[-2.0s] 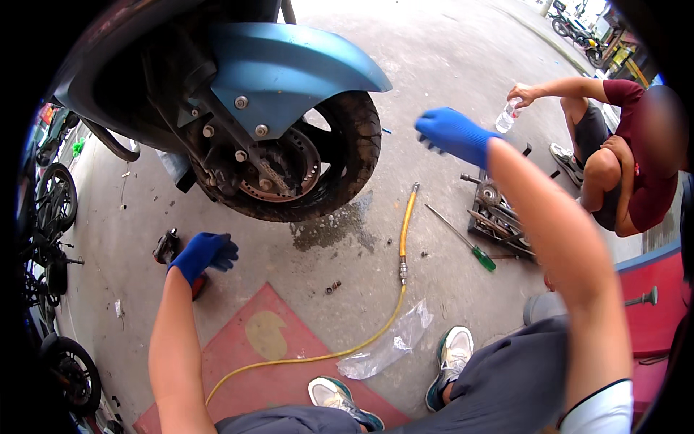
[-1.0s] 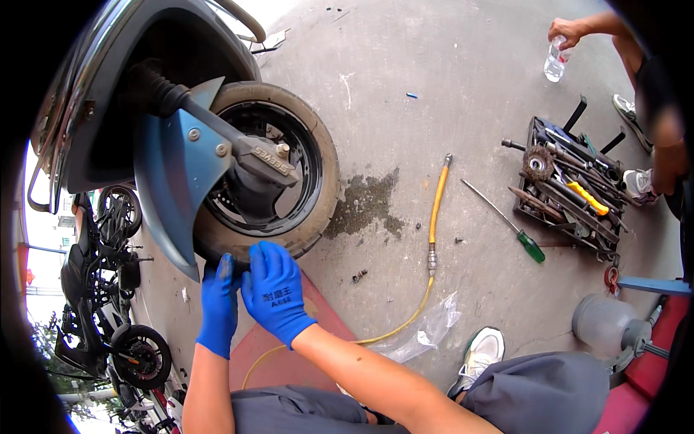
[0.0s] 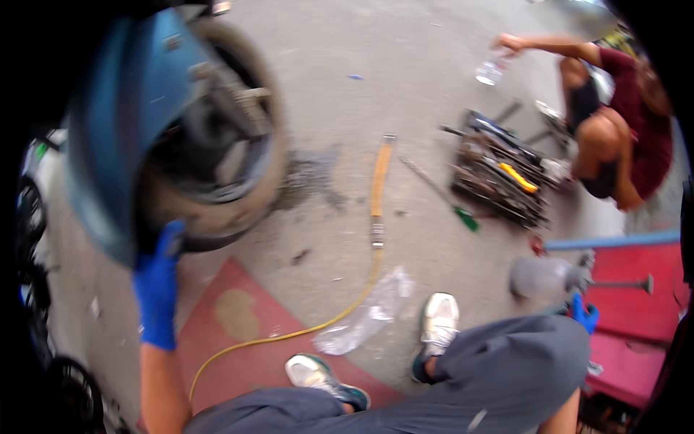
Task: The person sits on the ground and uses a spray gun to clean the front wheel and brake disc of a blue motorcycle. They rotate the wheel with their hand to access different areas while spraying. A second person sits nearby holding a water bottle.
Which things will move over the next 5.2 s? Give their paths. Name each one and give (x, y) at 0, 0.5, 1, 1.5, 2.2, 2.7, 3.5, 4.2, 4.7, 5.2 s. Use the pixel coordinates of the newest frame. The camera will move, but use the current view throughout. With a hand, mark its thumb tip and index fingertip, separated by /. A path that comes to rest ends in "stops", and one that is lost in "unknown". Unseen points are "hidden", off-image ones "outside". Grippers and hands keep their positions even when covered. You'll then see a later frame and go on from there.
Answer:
gray translucent pump spray bottle: (548, 280) (526, 249) (324, 276) (339, 288) (339, 290) (335, 283) stops
motorcycle front wheel: (206, 136) (195, 135) (184, 146) stops
left hand: (173, 228)/(159, 209) (166, 232)/(163, 232) (119, 247)/(137, 237) (119, 253)/(129, 238) (128, 250)/(151, 229) (113, 257)/(126, 247) (109, 257)/(119, 244) (117, 247)/(131, 233) (125, 244)/(144, 229) (111, 247)/(119, 232)
right hand: (574, 301)/(577, 306) (557, 261)/(552, 254) (383, 364)/(355, 318) (403, 377)/(399, 344) (394, 373)/(398, 346) (374, 351)/(384, 329) (370, 356)/(380, 331) (364, 355)/(381, 331) (365, 355)/(379, 330) (360, 354)/(372, 328)

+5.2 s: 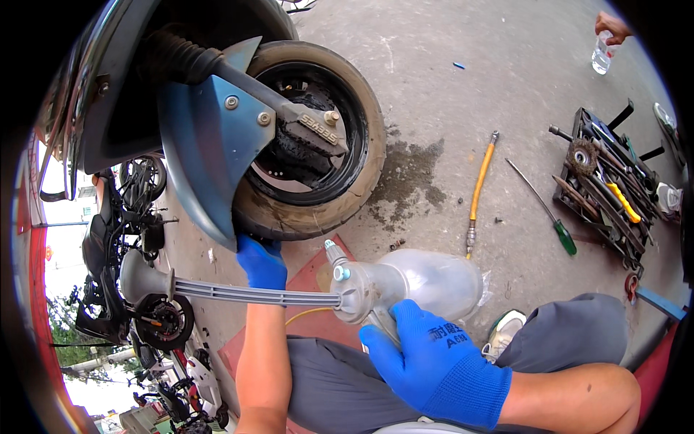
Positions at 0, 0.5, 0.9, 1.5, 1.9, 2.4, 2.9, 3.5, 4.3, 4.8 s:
left hand: (235, 221)/(245, 208) (241, 216)/(253, 203) (259, 222)/(277, 214) (258, 222)/(278, 218) (237, 224)/(252, 215) (257, 216)/(277, 206) (246, 221)/(265, 213) (238, 219)/(251, 209) (255, 218)/(276, 208) (254, 217)/(275, 208)

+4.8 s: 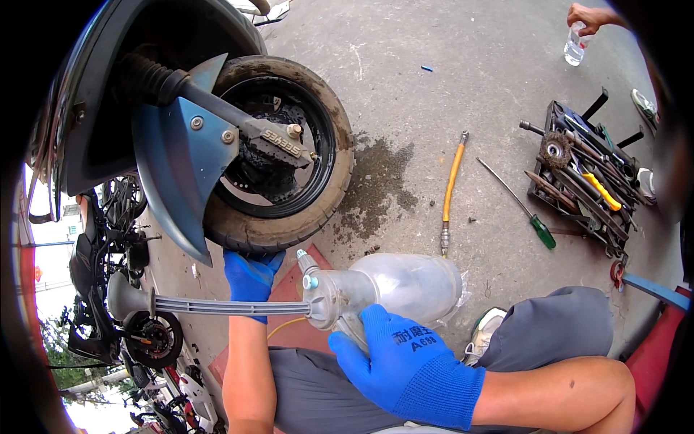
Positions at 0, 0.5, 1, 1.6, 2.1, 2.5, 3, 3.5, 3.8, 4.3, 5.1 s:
gray translucent pump spray bottle: (377, 290) (379, 289) (381, 288) (377, 268) (373, 267) (372, 265) (365, 264) (380, 277) stops
left hand: (229, 232)/(250, 222) (210, 238)/(226, 226) (228, 231)/(249, 221) (240, 236)/(258, 225) (237, 238)/(254, 229) (237, 239)/(253, 229) (238, 237)/(255, 228) (234, 230)/(253, 218) (227, 232)/(247, 219) (228, 229)/(249, 216) (214, 235)/(227, 225)
right hand: (339, 348)/(369, 341) (341, 349)/(373, 340) (343, 345)/(374, 339) (375, 332)/(361, 299) (372, 331)/(362, 300) (371, 330)/(360, 300) (365, 329)/(352, 299) (342, 332)/(375, 323) stops

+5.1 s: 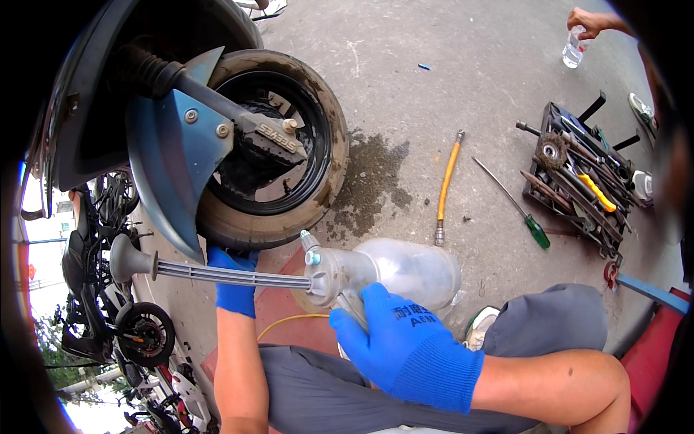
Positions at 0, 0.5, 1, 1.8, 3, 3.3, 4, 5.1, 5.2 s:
left hand: (211, 229)/(225, 219) (230, 226)/(252, 215) (220, 229)/(239, 219) (224, 221)/(244, 212) (223, 223)/(238, 208) (226, 220)/(242, 205) (231, 223)/(249, 209) (223, 224)/(245, 213) (218, 227)/(236, 217)

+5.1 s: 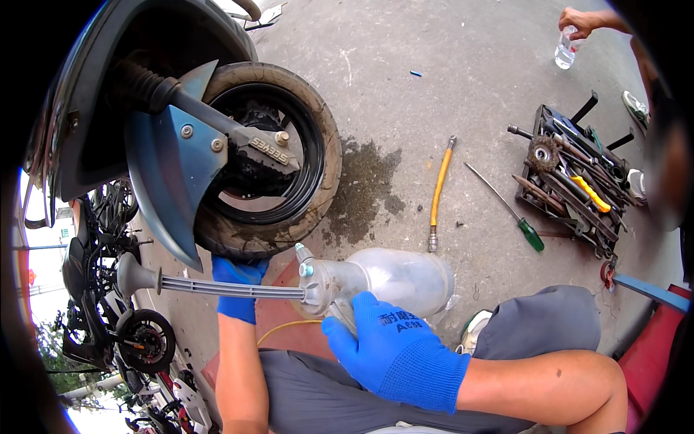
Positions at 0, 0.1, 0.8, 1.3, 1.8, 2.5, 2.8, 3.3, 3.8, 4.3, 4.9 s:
gray translucent pump spray bottle: (370, 283) (372, 282) (371, 284) (370, 285) (371, 286) (367, 263) (412, 235) (481, 211) (455, 253) (471, 242) (445, 255)
motorcycle front wheel: (262, 159) (263, 160) (261, 158) (260, 159) (261, 159) (266, 155) (283, 217) (278, 140) (287, 125) stops
left hand: (216, 235)/(237, 224) (211, 238)/(228, 228) (220, 239)/(239, 227) (211, 241)/(223, 227) (222, 238)/(240, 225) (226, 244)/(237, 232) (300, 211)/(281, 199) (412, 178)/(370, 149) (423, 155)/(392, 125) (430, 153)/(404, 127) (397, 165)/(393, 159)
right hand: (332, 332)/(362, 325) (335, 328)/(364, 324) (333, 333)/(362, 327) (332, 335)/(361, 327) (331, 340)/(359, 329) (368, 316)/(393, 299) (457, 256)/(460, 240) (553, 218)/(541, 208) (513, 274)/(508, 258) (533, 263)/(520, 248) (542, 251)/(485, 265)

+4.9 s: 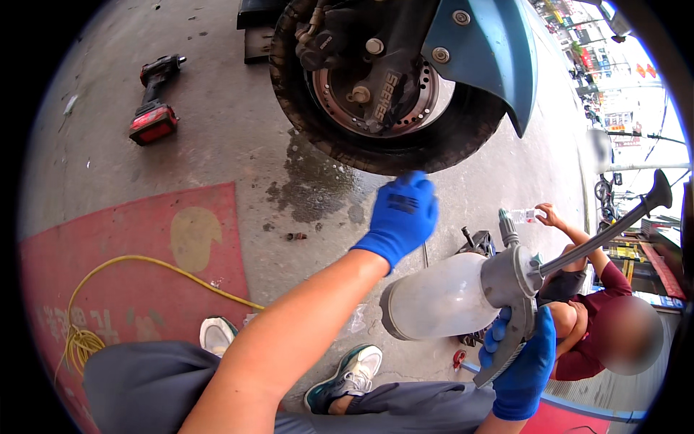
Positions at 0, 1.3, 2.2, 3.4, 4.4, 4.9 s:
gray translucent pump spray bottle: (464, 293) (431, 291) (435, 289) (436, 293) (413, 297) (420, 294)
left hand: (431, 201)/(428, 193) (312, 153)/(310, 155) (328, 166)/(326, 169) (347, 182)/(342, 170) (343, 192)/(344, 189) (308, 149)/(310, 146)
right hand: (546, 311)/(509, 309) (529, 305)/(483, 305) (535, 304)/(488, 305) (532, 302)/(492, 307) (500, 304)/(459, 310) (504, 305)/(462, 309)

